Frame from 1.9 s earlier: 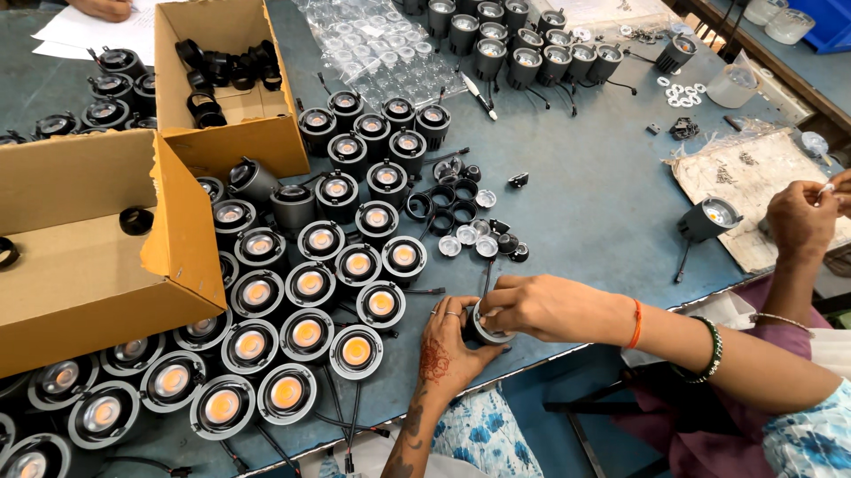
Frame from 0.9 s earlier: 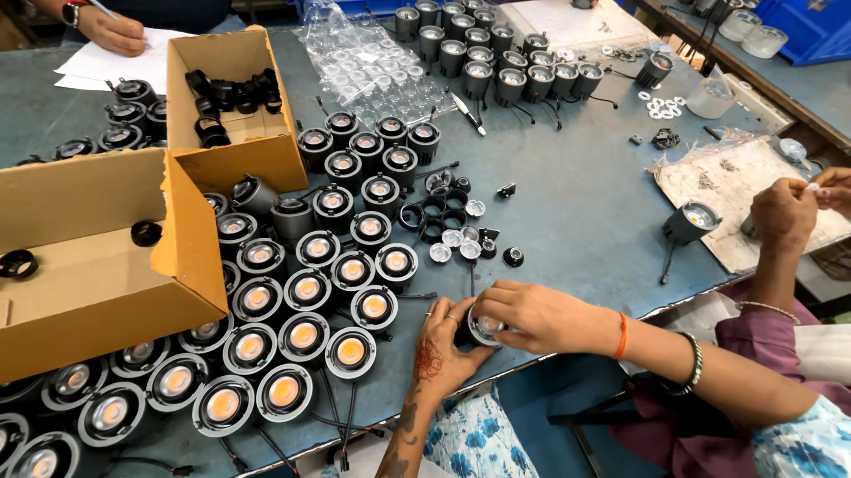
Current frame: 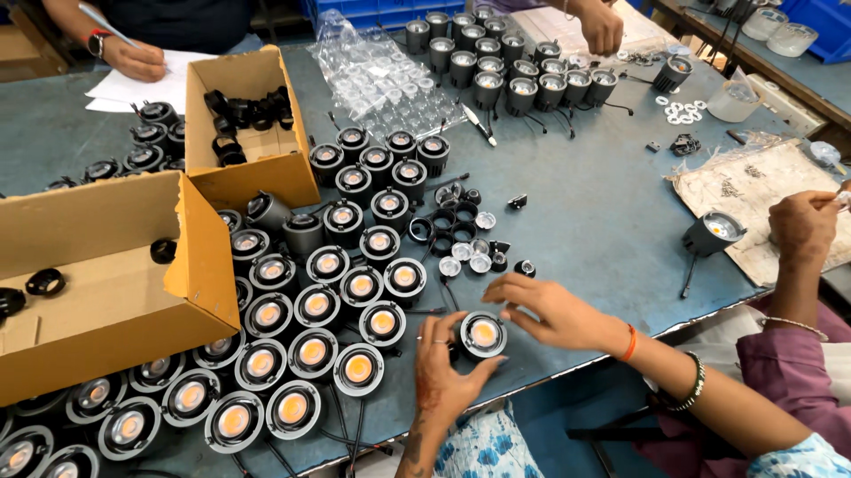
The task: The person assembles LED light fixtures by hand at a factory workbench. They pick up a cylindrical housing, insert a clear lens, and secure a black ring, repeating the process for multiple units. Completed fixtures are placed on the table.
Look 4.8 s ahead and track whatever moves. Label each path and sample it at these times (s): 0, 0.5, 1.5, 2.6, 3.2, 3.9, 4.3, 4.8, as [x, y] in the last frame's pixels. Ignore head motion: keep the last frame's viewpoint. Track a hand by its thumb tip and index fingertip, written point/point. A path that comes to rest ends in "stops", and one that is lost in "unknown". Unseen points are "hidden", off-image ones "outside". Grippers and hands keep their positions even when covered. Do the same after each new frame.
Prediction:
black plastic ring: [463, 232] [463, 232] [486, 218] [477, 332] stops
left hand: [491, 358]/[463, 315] [431, 341]/[438, 298] [451, 350]/[455, 310] [490, 361]/[468, 305] stops
right hand: [505, 317]/[490, 302] [508, 217]/[503, 206] [502, 212]/[501, 212] [490, 354]/[465, 329] [485, 356]/[468, 318] [488, 356]/[470, 326] [479, 356]/[475, 314] [498, 349]/[467, 328]

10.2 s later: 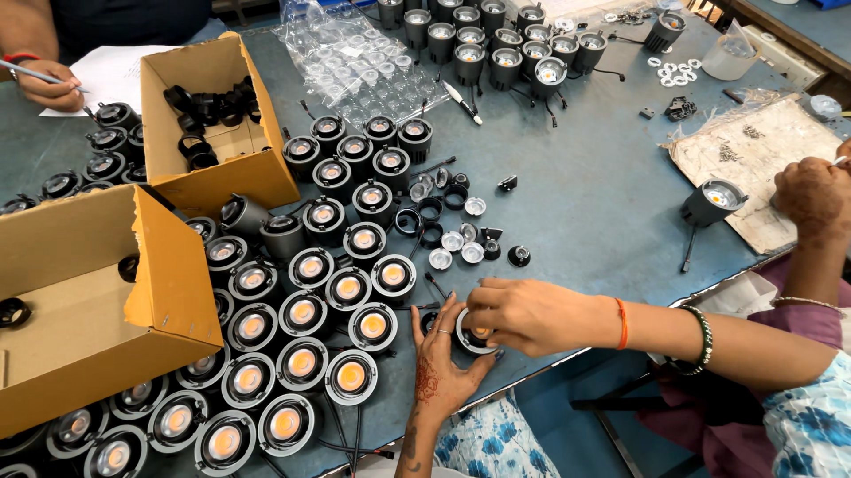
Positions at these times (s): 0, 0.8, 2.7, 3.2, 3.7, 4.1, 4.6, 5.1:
cylindrical LED housing with silver rim: [479, 331] [456, 349] hidden hidden hidden [452, 346] [477, 332] [480, 331]
left hand: [495, 357]/[464, 302] [476, 368]/[441, 311] unknown
right hand: [491, 351]/[475, 327] [491, 362]/[468, 336] [502, 363]/[482, 330] [506, 363]/[496, 344] [482, 353]/[480, 336] [487, 361]/[475, 330] [489, 353]/[477, 316] [495, 354]/[466, 316]

